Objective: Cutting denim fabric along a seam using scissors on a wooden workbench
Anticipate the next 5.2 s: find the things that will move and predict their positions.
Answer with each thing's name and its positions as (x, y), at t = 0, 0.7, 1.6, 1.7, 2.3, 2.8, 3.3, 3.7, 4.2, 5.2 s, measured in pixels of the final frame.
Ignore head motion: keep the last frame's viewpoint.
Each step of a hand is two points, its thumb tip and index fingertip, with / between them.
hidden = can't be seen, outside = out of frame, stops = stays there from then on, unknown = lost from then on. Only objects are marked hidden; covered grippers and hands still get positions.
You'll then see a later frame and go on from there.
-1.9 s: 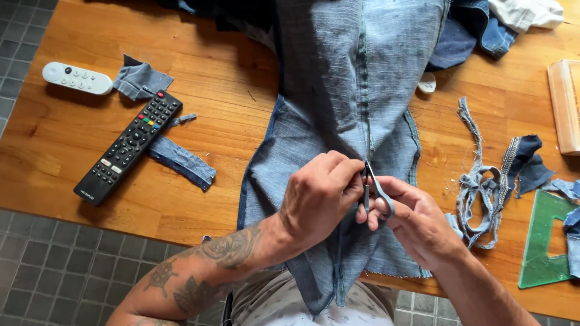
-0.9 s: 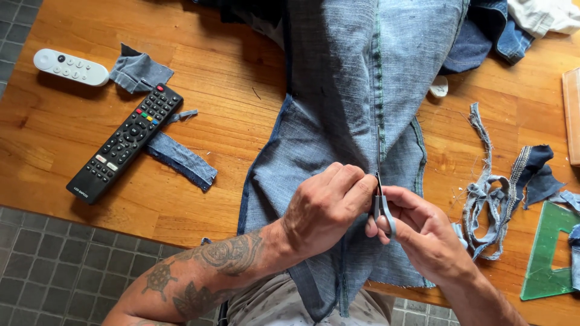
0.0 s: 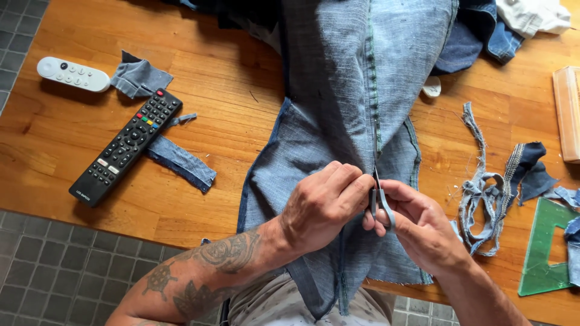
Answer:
large light blue denim piece: (353, 131) (356, 133) (356, 123) (360, 122) (351, 118) (356, 118) (354, 119) (354, 125) (355, 125) (359, 121)
grey-handled scissors: (378, 187) (391, 171) (373, 185) (375, 182) (375, 180) (378, 192) (374, 193) (369, 187) (371, 181) (376, 171)
left hand: (371, 188)/(369, 186) (364, 173)/(352, 158) (359, 169)/(350, 168) (370, 170)/(357, 162) (362, 161)/(354, 150) (365, 166)/(364, 178) (358, 170)/(373, 171) (351, 177)/(362, 179) (349, 189)/(339, 188) (344, 195)/(318, 195)
right hand: (382, 216)/(368, 189) (395, 212)/(378, 180) (381, 225)/(364, 196) (382, 224)/(365, 194) (384, 216)/(361, 195) (386, 226)/(366, 206) (377, 221)/(360, 204) (374, 216)/(355, 195) (381, 215)/(354, 195) (388, 207)/(361, 186)

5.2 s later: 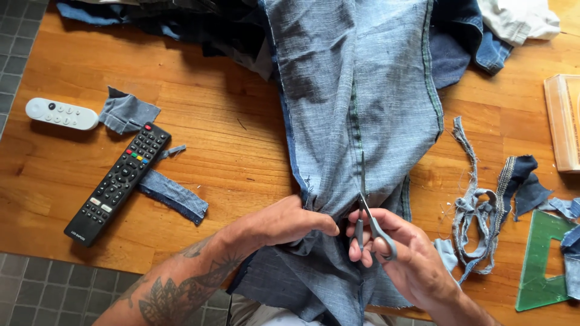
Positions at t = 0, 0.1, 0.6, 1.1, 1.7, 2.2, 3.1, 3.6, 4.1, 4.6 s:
large light blue denim piece: (346, 152) (345, 152) (346, 152) (352, 153) (350, 153) (352, 164) (359, 172) (354, 175) (355, 176) (350, 173)
grey-handled scissors: (364, 205) (363, 204) (368, 202) (374, 196) (374, 194) (384, 226) (378, 245) (375, 249) (392, 267) (477, 118)
left hand: (334, 229)/(309, 229) (334, 229)/(308, 229) (333, 234)/(308, 233) (333, 239)/(322, 236) (329, 245)/(328, 239) (336, 240)/(337, 222) (361, 228)/(353, 246) (364, 221)/(352, 246) (366, 234)/(363, 214) (367, 227)/(375, 223)
right hand: (377, 245)/(351, 217) (375, 244)/(351, 215) (379, 240)/(356, 213) (383, 235)/(359, 210) (394, 230)/(363, 209) (382, 277)/(371, 234) (372, 285)/(359, 244) (387, 293)/(364, 252) (403, 308)/(385, 271) (466, 148)/(445, 129)

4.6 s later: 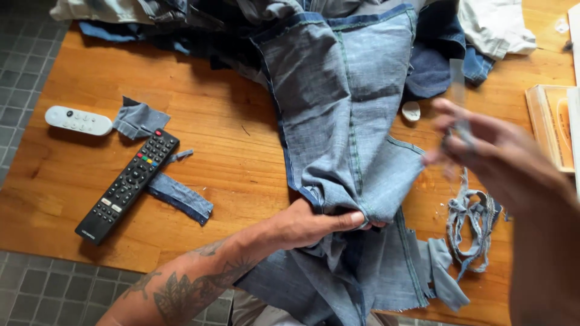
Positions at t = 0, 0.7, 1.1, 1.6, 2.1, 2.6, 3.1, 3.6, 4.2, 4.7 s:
large light blue denim piece: (346, 170) (356, 174) (360, 179) (360, 184) stops
grey-handled scissors: (459, 118) (475, 143) (380, 271) (375, 255) (379, 247) (378, 255) (385, 248) (384, 244) (387, 241) (387, 236)
left hand: (363, 218)/(370, 217) (351, 209)/(369, 213) (353, 219)/(360, 212) (354, 232)/(364, 236) (358, 238)/(358, 250) (355, 240)/(355, 235) (358, 251)/(370, 255) (355, 251)/(365, 244) (356, 252)/(366, 236) (354, 256)/(367, 236)
right hand: (450, 144)/(432, 129) (446, 172)/(452, 149) (386, 319)/(365, 284) (382, 294)/(353, 268) (387, 285)/(360, 263) (380, 294)/(362, 263) (390, 285)/(366, 258) (389, 281)/(365, 256) (393, 278)/(367, 251) (394, 273)/(367, 249)

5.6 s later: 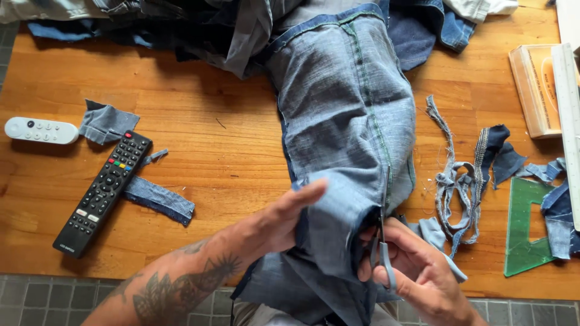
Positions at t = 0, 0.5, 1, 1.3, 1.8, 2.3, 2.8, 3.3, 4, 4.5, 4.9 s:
large light blue denim piece: (353, 172) (350, 174) (346, 172) (344, 172) (340, 172) (336, 173) (336, 174) (341, 178) (340, 182) (339, 184) (340, 187)
grey-handled scissors: (382, 231) (373, 240) (369, 241) (367, 235) (367, 235) (365, 233) (363, 223) (366, 234) stops
left hand: (328, 193)/(356, 211) (356, 210)/(357, 211) (365, 218)/(365, 206) (340, 221)/(348, 219) (361, 217)/(354, 208) (358, 219)/(357, 224) (359, 212)/(355, 234) (359, 233)/(352, 245) (353, 231)/(352, 230) (354, 239)/(354, 243) (351, 245)/(351, 245)
right hand: (378, 275)/(363, 239) (374, 284)/(357, 245) (370, 282)/(353, 249) (374, 277)/(353, 247) (373, 278)/(354, 247) (374, 274)/(354, 245) (378, 265)/(350, 241) (378, 277)/(354, 254) stops

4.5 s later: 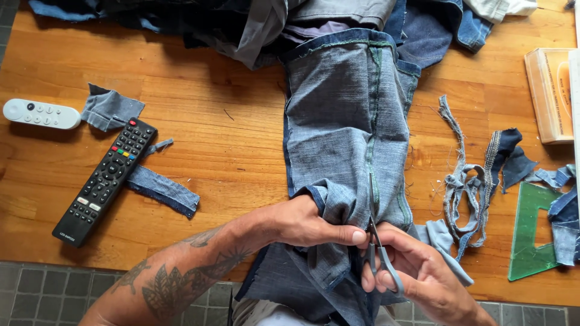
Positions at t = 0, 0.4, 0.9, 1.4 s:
grey-handled scissors: (373, 232) (376, 235) (474, 194) (487, 196)
left hand: (363, 238)/(361, 241) (360, 244)/(358, 243) (361, 214)/(350, 196) (317, 216)/(315, 202)
right hand: (384, 277)/(363, 254) (383, 279)/(362, 252) (475, 235)/(475, 206) (379, 230)/(380, 214)

